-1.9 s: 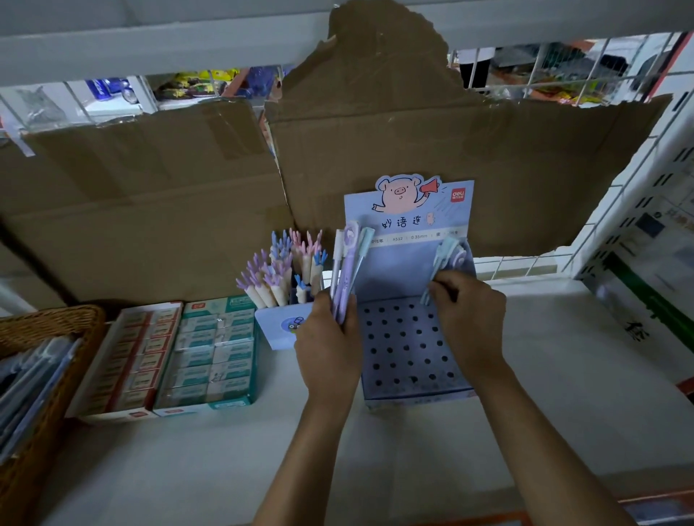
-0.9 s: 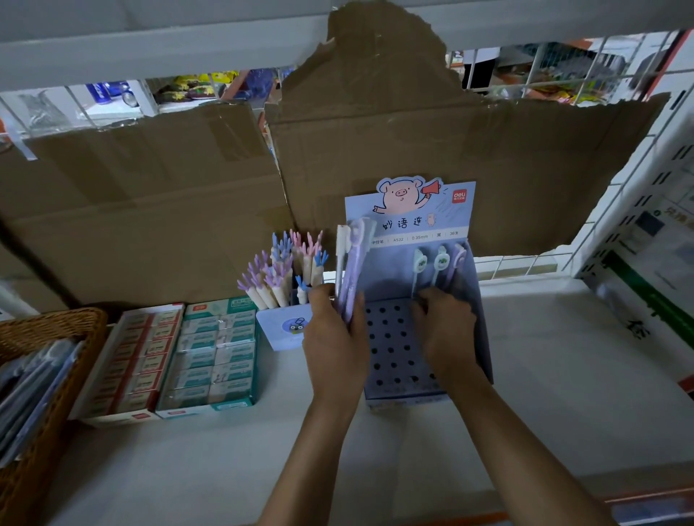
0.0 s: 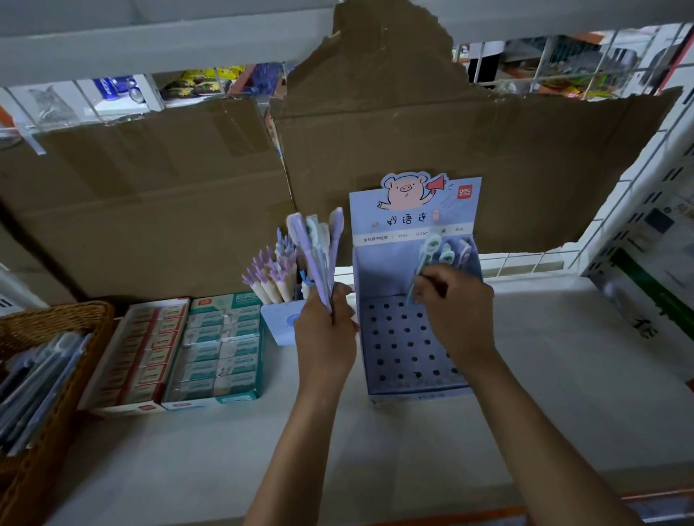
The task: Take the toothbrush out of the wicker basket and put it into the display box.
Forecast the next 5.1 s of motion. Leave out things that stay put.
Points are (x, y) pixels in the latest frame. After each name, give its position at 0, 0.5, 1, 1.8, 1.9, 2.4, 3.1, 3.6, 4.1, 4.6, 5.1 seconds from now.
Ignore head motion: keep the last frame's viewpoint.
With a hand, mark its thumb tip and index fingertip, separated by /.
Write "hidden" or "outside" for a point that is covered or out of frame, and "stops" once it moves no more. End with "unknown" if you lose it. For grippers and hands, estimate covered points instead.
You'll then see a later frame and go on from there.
bunch of purple, teal and white toothbrushes: (322, 264) (336, 269) (338, 265) (331, 278) (329, 278) (323, 264) (336, 271) (335, 273) (339, 272) (345, 282) (346, 283)
teal toothbrush: (421, 269) (412, 268) (403, 275) (403, 265) stops
white toothbrush: hidden hidden hidden (369, 288) (367, 289) (402, 265) (388, 273) hidden hidden hidden (389, 268)
purple toothbrush: hidden hidden hidden (363, 253) (363, 252) hidden hidden (385, 255) (387, 254) (389, 268) (370, 276)
teal toothbrush: hidden hidden hidden (329, 269) (325, 269) (331, 273) (339, 278) (344, 277) (342, 282) (346, 289) (346, 292)
purple toothbrush: hidden hidden hidden (296, 274) (296, 273) (311, 271) (329, 268) (330, 264) (336, 262) (341, 271) (343, 273)
left hand: (334, 284)/(348, 291) (343, 289)/(345, 309) (348, 288)/(355, 293) (363, 276)/(370, 295) (362, 280)/(369, 293) (340, 276)/(346, 300) (351, 293)/(348, 313) (358, 285)/(360, 301) (356, 287)/(364, 294) (354, 297)/(349, 321) (352, 300)/(342, 327)
right hand: (423, 274)/(417, 285) (412, 271)/(411, 283) (410, 290)/(406, 305) (372, 304)/(355, 304) (369, 304)/(357, 303) (397, 282)/(396, 295) (394, 292)/(391, 305) (378, 277)/(369, 271) (376, 271)/(365, 270) (381, 277)/(387, 289) (376, 283)/(369, 287)

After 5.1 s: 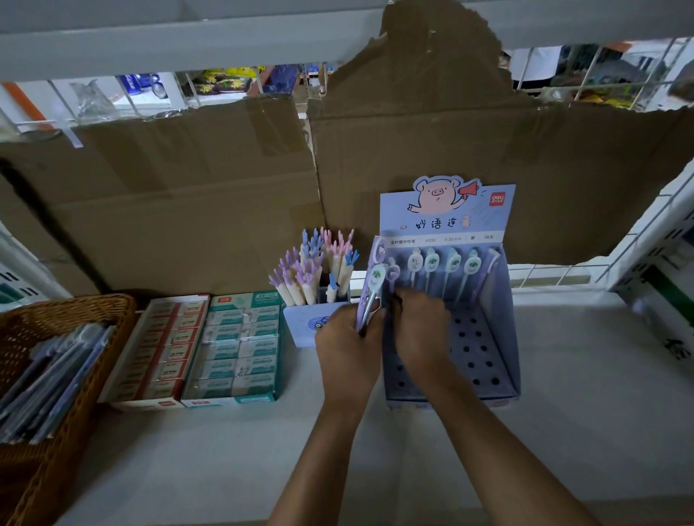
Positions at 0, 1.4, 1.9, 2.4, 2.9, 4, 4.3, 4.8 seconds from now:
teal toothbrush: (371, 297) (505, 282) (489, 281) (487, 295) hidden (493, 285) stops
purple toothbrush: (369, 278) (431, 275) (442, 291) (444, 289) (497, 281) (472, 290) stops
left hand: (376, 306)/(366, 333) (432, 301)/(437, 316) (434, 317)/(438, 335) (437, 317)/(442, 334) (433, 316)/(432, 305) (324, 328)/(331, 307) (91, 401)/(69, 373) (61, 390)/(43, 373)
right hand: (400, 289)/(392, 293) (499, 293)/(501, 300) (489, 296)/(491, 307) (487, 306)/(484, 314) (487, 285)/(475, 290) (344, 349)/(335, 340) (142, 410)/(136, 399) (55, 394)/(66, 389)

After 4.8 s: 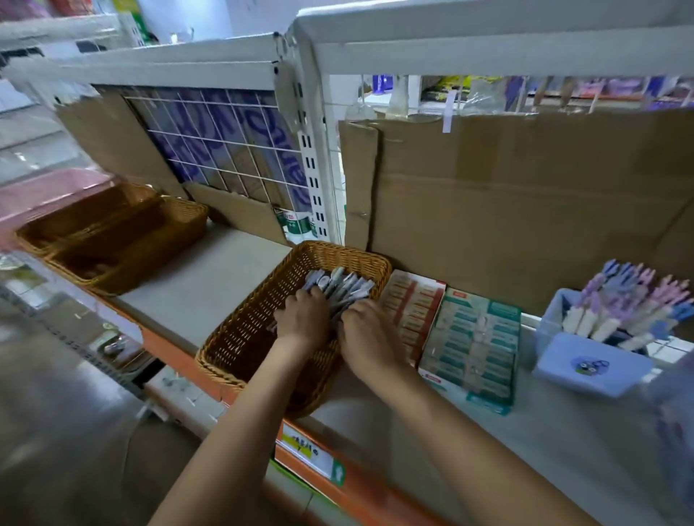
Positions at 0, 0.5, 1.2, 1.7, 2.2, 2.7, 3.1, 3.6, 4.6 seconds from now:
bunch of pale blue and white toothbrushes: (334, 291) (331, 290) (397, 258) (628, 301) outside outside outside outside (690, 362)
light blue toothbrush: hidden hidden (446, 250) outside outside outside outside outside outside
pale green toothbrush: hidden hidden (426, 240) (675, 285) hidden hidden hidden outside outside
left hand: (325, 312)/(314, 294) (321, 307)/(310, 303) (419, 285)/(429, 282) (659, 349)/(683, 349) outside outside/(676, 397) outside/(684, 391) outside (676, 401)/(676, 405)
right hand: (341, 315)/(341, 314) (341, 313)/(338, 322) (421, 279)/(416, 284) outside outside outside outside outside outside

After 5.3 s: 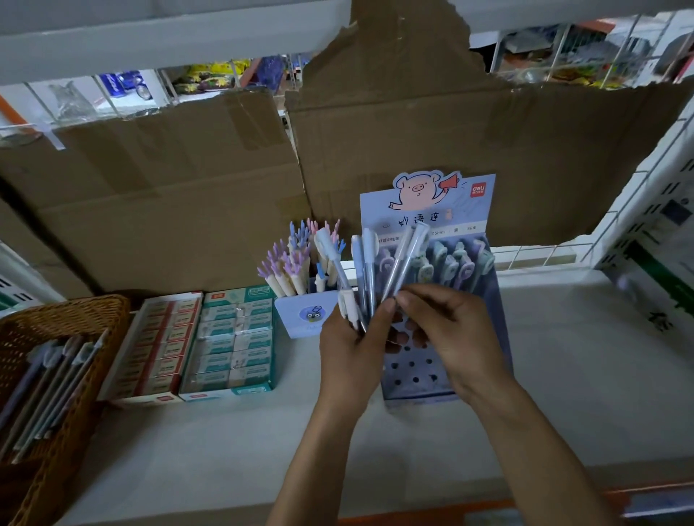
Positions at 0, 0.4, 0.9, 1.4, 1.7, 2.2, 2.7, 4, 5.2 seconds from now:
bunch of pale blue and white toothbrushes: (358, 280) (341, 281) (354, 282) (354, 284) (350, 279) (350, 278) (341, 283) (425, 273) (412, 278)
light blue toothbrush: (406, 264) (431, 269) (413, 280) (405, 284) (404, 286) hidden hidden hidden hidden
translucent white toothbrush: hidden hidden hidden hidden hidden (400, 259) (416, 263) hidden hidden
pale teal toothbrush: hidden hidden hidden hidden hidden hidden hidden (464, 263) (483, 292)
left hand: (386, 299)/(396, 303) (358, 298)/(352, 304) (369, 303)/(363, 310) (370, 304)/(361, 304) (366, 298)/(358, 304) (375, 292)/(386, 284) (350, 293)/(348, 297) (440, 282)/(442, 283) (422, 293)/(427, 288)
right hand: (398, 296)/(387, 296) (427, 273)/(424, 280) (415, 284)/(413, 292) (407, 293)/(407, 300) (407, 300)/(404, 311) (386, 280)/(376, 279) (410, 274)/(403, 271) (450, 295)/(444, 282) (487, 315)/(483, 311)

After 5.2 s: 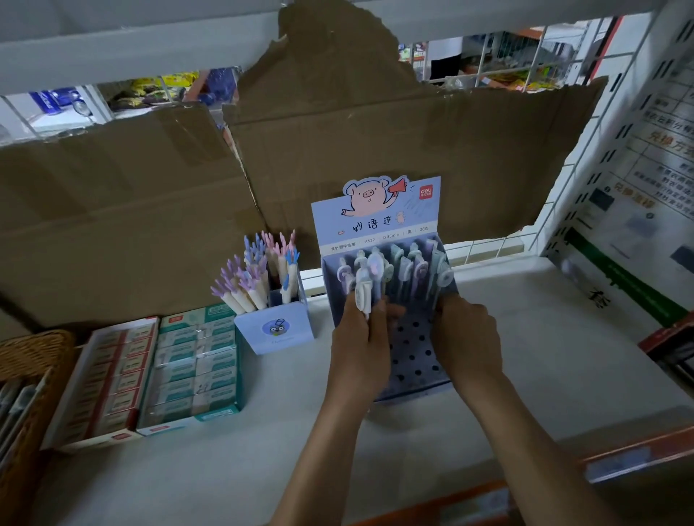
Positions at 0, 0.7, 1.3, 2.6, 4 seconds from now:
bunch of pale blue and white toothbrushes: (370, 282) (361, 288) (345, 291) (359, 299) hidden
blue toothbrush: hidden (411, 278) (423, 292) stops
light blue toothbrush: hidden hidden hidden (383, 285) (405, 295)
white toothbrush: hidden (357, 305) (347, 316) (356, 314) (358, 323)
left hand: (380, 296)/(385, 290) (383, 286)/(392, 296) (356, 291)/(376, 284) (389, 298)/(393, 282) (357, 288)/(356, 284)
right hand: (445, 310)/(442, 306) (408, 306)/(400, 307) (428, 310)/(425, 318) (390, 322)/(380, 317) (407, 322)/(406, 327)

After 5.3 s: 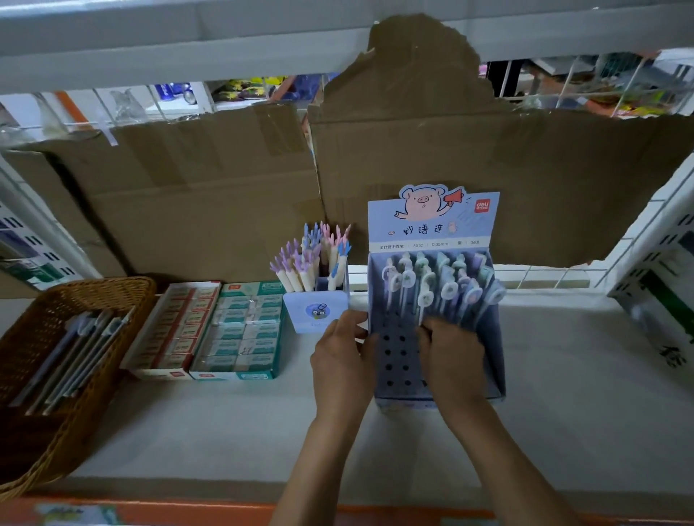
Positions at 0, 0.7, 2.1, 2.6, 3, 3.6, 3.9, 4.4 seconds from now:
bunch of mixed pastel toothbrushes: (76, 358) (76, 358) (53, 327) (218, 279) (335, 281) (352, 276) (352, 277) (328, 276)
purple toothbrush: hidden hidden hidden (253, 270) (408, 278) (422, 301) (413, 306) hidden
translucent white toothbrush: hidden hidden hidden hidden hidden (376, 274) (380, 278) (409, 290)
left hand: (370, 332)/(369, 315) (133, 357)/(114, 337) (44, 362)/(50, 364) (231, 309)/(238, 322) (352, 311)/(361, 323) (362, 297)/(368, 303) (364, 299)/(368, 312) (345, 297)/(363, 317)
right hand: (417, 322)/(421, 334) (178, 366)/(169, 360) (88, 330)/(72, 331) (240, 299)/(230, 313) (387, 297)/(385, 294) (412, 321)/(410, 328) (409, 335)/(410, 347) (404, 281)/(399, 280)

